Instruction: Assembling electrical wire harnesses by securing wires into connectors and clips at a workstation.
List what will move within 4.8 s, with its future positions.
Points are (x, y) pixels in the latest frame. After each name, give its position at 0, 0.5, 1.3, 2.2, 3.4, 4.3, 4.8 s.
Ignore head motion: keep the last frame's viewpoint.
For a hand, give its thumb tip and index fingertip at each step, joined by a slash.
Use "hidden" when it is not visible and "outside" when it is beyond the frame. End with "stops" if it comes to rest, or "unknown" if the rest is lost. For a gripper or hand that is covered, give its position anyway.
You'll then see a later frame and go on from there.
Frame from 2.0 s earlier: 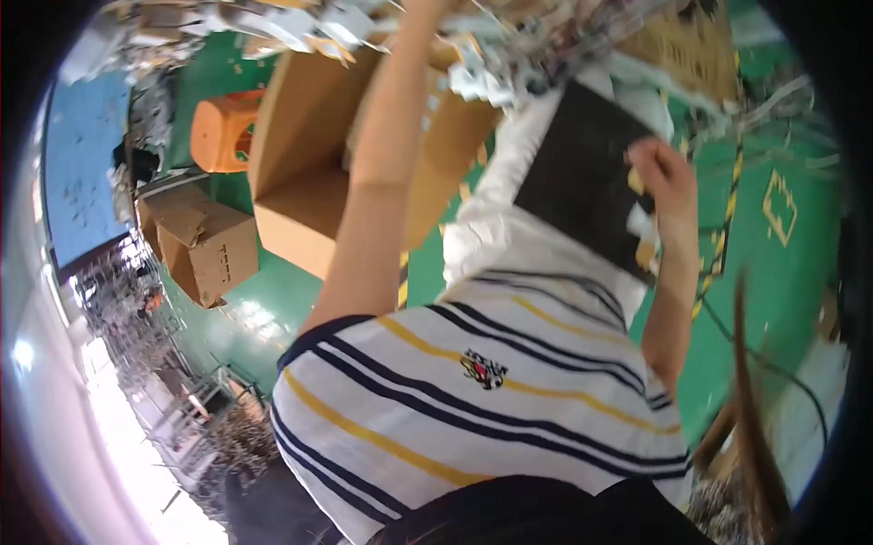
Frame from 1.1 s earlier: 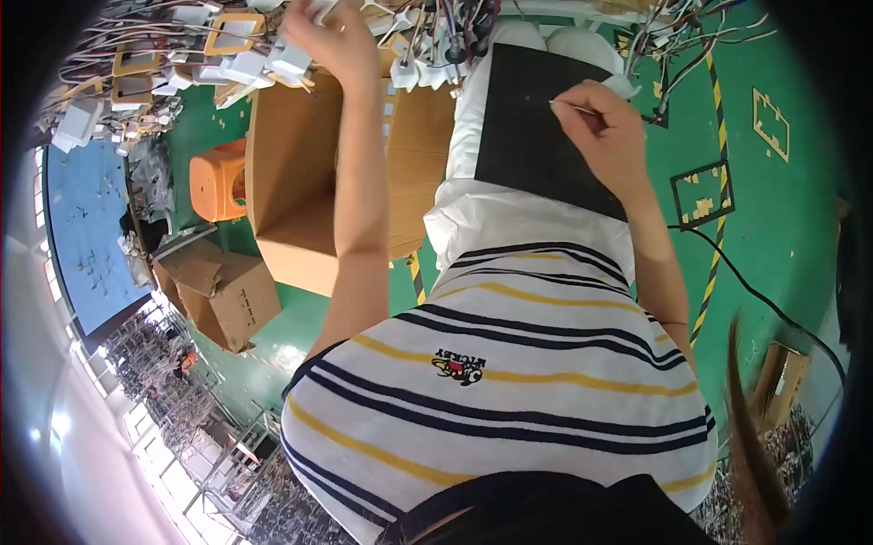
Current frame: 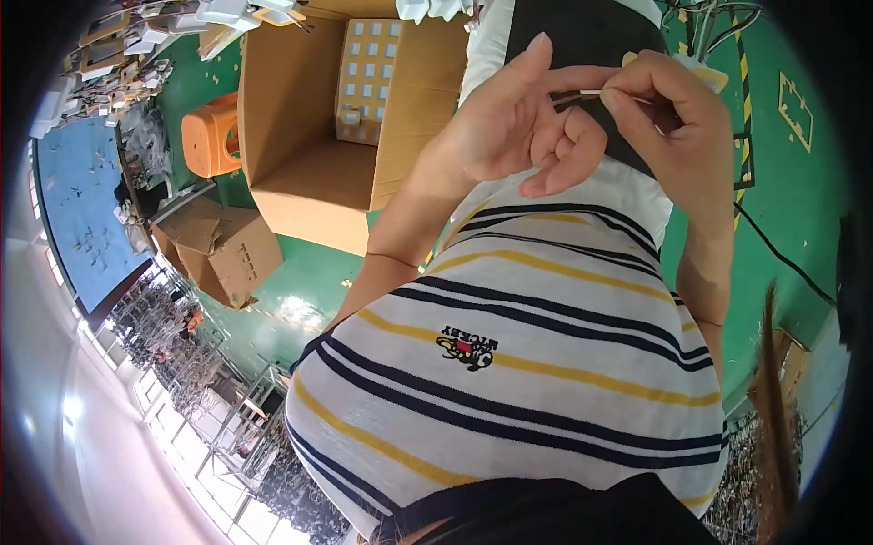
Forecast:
wire harness with pale leads: (589, 93) (582, 98) (585, 98) (612, 78) (611, 102) (607, 112) (608, 111)
left hand: (519, 30)/(633, 83) (505, 34)/(632, 84) (500, 32)/(634, 93) (574, 70)/(625, 82) (614, 83)/(620, 85) (612, 92)/(617, 96) (616, 89)/(622, 93)
right hand: (609, 95)/(619, 98) (605, 105)/(610, 104) (608, 103)/(617, 107) (663, 94)/(656, 77) (634, 133)/(636, 123) (632, 131)/(631, 122) (650, 161)/(644, 146)

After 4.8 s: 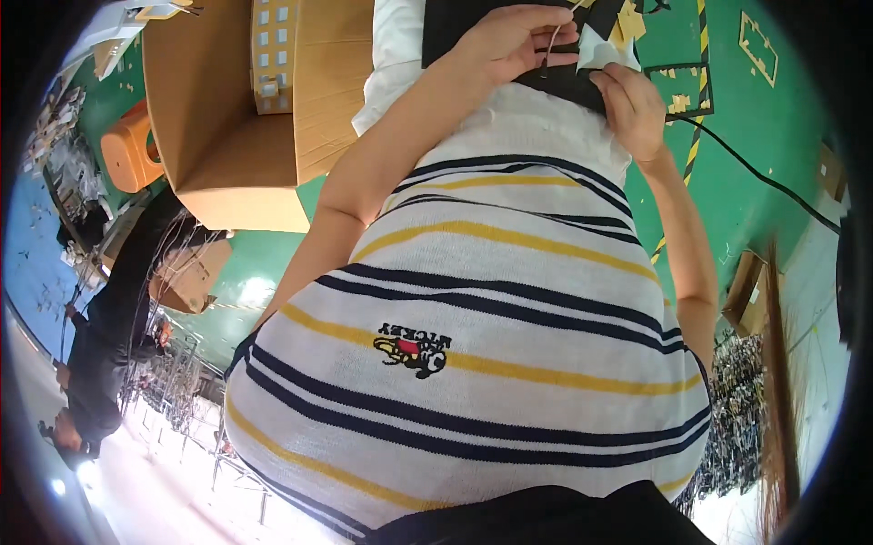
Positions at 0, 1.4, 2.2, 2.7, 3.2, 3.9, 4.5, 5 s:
wire harness with pale leads: (552, 38) (567, 64) (602, 34) outside outside outside outside outside
small black foam patch: hidden hidden (636, 84) outside outside outside outside outside
left hand: (561, 14)/(569, 18) (610, 44)/(603, 44) (592, 35)/(590, 37) (559, 6)/(546, 7) outside outside outside outside
right hand: (605, 91)/(598, 74) (599, 95)/(592, 74) (647, 91)/(654, 89) unknown

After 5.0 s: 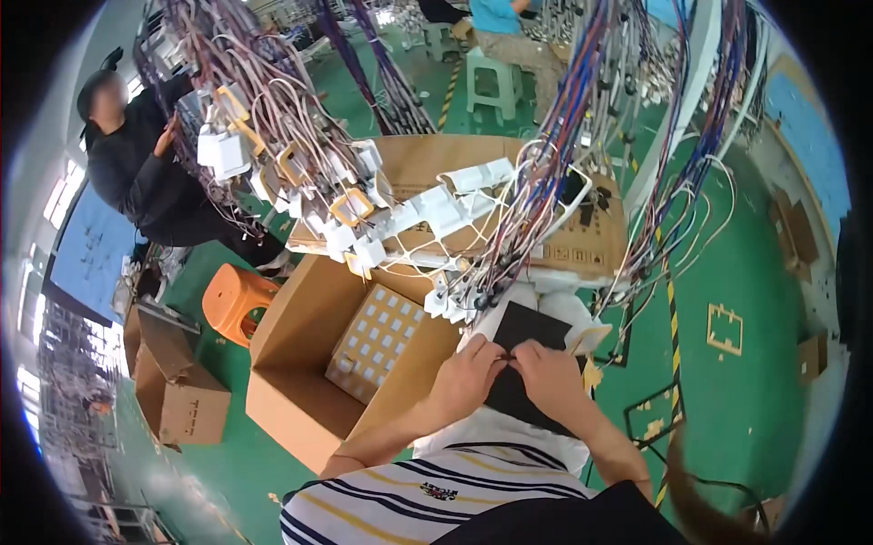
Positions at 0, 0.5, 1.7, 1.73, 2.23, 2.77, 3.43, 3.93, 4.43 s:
wire harness with pale leads: (507, 357) (587, 337) (558, 313) (558, 315) (590, 298) (535, 285) (542, 326) (552, 279) (524, 295)
white plastic housing with yellow rim: (587, 338) (566, 365) (521, 363) (522, 366) (547, 365) (540, 330) (540, 307) (539, 315) (527, 347)
small black foam patch: (507, 357) hidden hidden hidden (560, 329) (535, 295) (538, 298) (540, 299) hidden
left hand: (502, 364)/(501, 354) (560, 372)/(586, 354) (535, 351)/(546, 341) (538, 353)/(550, 341) (560, 355)/(566, 339) (544, 319)/(545, 300) (533, 286)/(541, 274) (538, 323)/(538, 271) (467, 300)/(521, 270)
right hand: (514, 367)/(522, 361) (489, 417)/(473, 406) (538, 338)/(536, 331) (540, 336)/(539, 328) (573, 315)/(565, 321) (556, 334)/(572, 315) (550, 352)/(547, 341) (588, 337)/(574, 323) (474, 365)/(471, 369)

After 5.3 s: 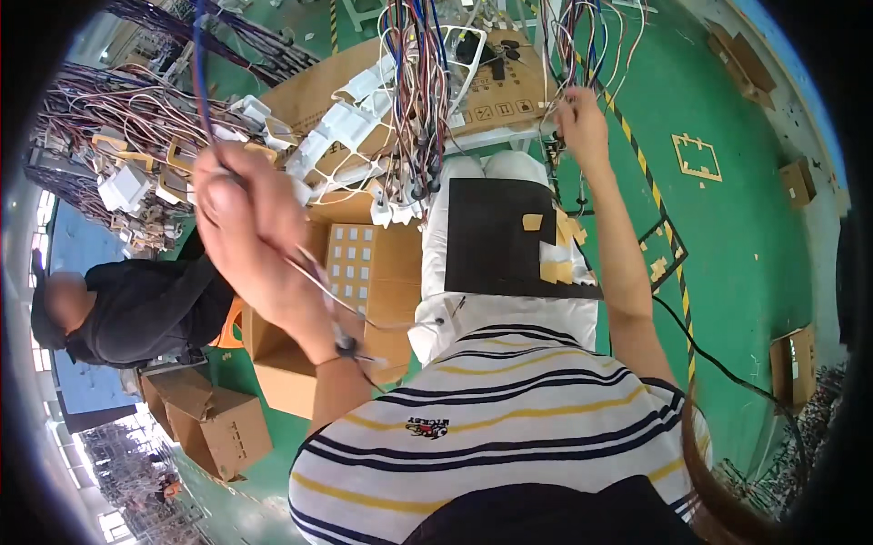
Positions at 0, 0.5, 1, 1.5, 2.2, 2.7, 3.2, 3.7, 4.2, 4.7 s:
wire harness with pale leads: (561, 99) (519, 162) (502, 244) (501, 211) (509, 201) (521, 209) (506, 207) (503, 193) (504, 154) (396, 161)
white plastic housing with yellow rim: hidden hidden hidden hidden hidden hidden hidden (272, 63) (368, 163) (360, 185)
left hand: (218, 179)/(244, 150) (521, 205)/(518, 170) (452, 273)/(456, 269) (370, 169)/(375, 176) (368, 133)/(334, 128) (366, 78)/(358, 63) (328, 73)/(324, 64) (301, 67)/(299, 56) (355, 171)/(363, 139) (366, 203)/(355, 168)
right hand: (546, 106)/(565, 97) (531, 102)/(519, 120) (593, 146)/(593, 132) (506, 210)/(495, 212) (514, 198)/(517, 214) (526, 203)/(520, 204) (506, 206)/(502, 206) (507, 190)/(507, 195) (512, 159)/(507, 149) (406, 160)/(394, 148)

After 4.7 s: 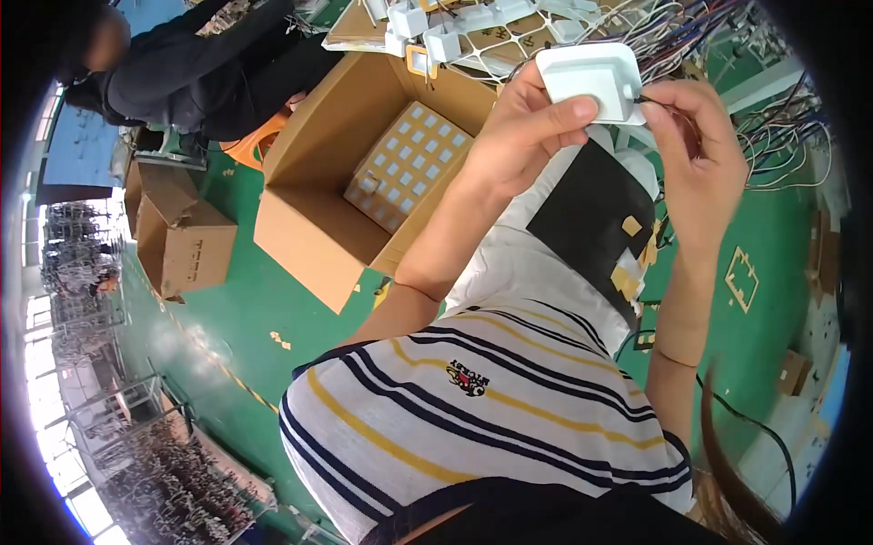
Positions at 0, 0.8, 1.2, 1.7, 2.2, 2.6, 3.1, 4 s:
wire harness with pale leads: (644, 99) (629, 146) (625, 165) (653, 191) (625, 213) (596, 221) (594, 210) (592, 221)
white plastic housing with yellow rim: (591, 84) (593, 132) (586, 157) (631, 209) (610, 241) (637, 222) (643, 219) (653, 214)
left hand: (593, 104)/(589, 68) (607, 159)/(600, 125) (602, 175)/(595, 148) (609, 232)/(627, 216) (609, 236)/(606, 227) (579, 226)/(581, 208) (582, 206)/(588, 199) (578, 216)/(585, 212)
right hand: (651, 107)/(654, 91) (639, 152)/(639, 145) (633, 172)/(636, 174) (655, 193)/(652, 189) (623, 217)/(624, 198) (651, 235)/(649, 199) (612, 211)/(608, 211) (601, 223)/(600, 223)

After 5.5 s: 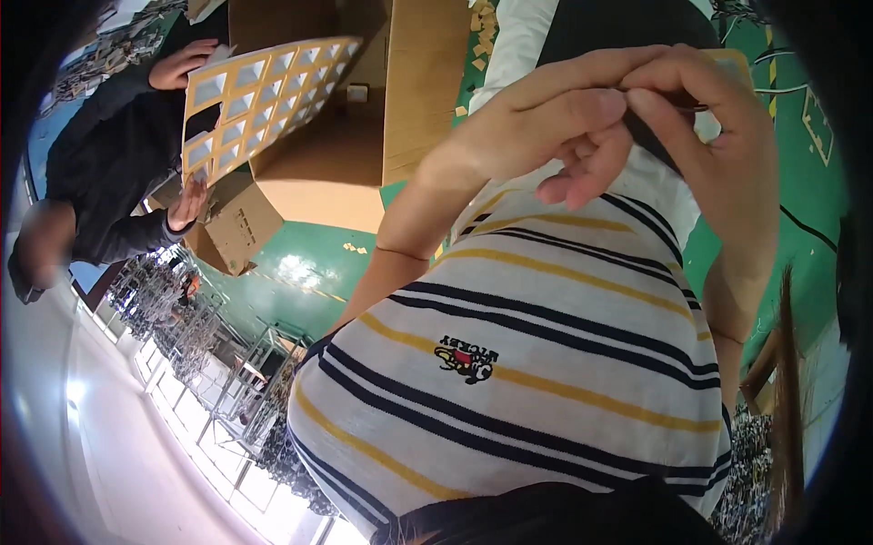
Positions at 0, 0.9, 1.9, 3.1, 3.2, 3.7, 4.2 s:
wire harness with pale leads: (623, 93) hidden (664, 52) (698, 94) (687, 97) (679, 85) (664, 94)
white plastic housing with yellow rim: (724, 71) hidden hidden (734, 77) (733, 81) (738, 89) (727, 109)
small black foam patch: hidden hidden (684, 89) (723, 105) (708, 98) (692, 82) (683, 95)
left hand: (611, 95)/(674, 79) (707, 44)/(707, 29) (672, 8)/(679, 19) (681, 94)/(676, 96) (680, 97)/(674, 99) (667, 96)/(676, 85) (652, 92)/(645, 96)
right hand: (650, 94)/(651, 91) (723, 51)/(732, 52) (688, 91)/(692, 82) (734, 130)/(739, 114) (722, 120)/(726, 107) (702, 95)/(714, 85) (699, 114)/(695, 67)

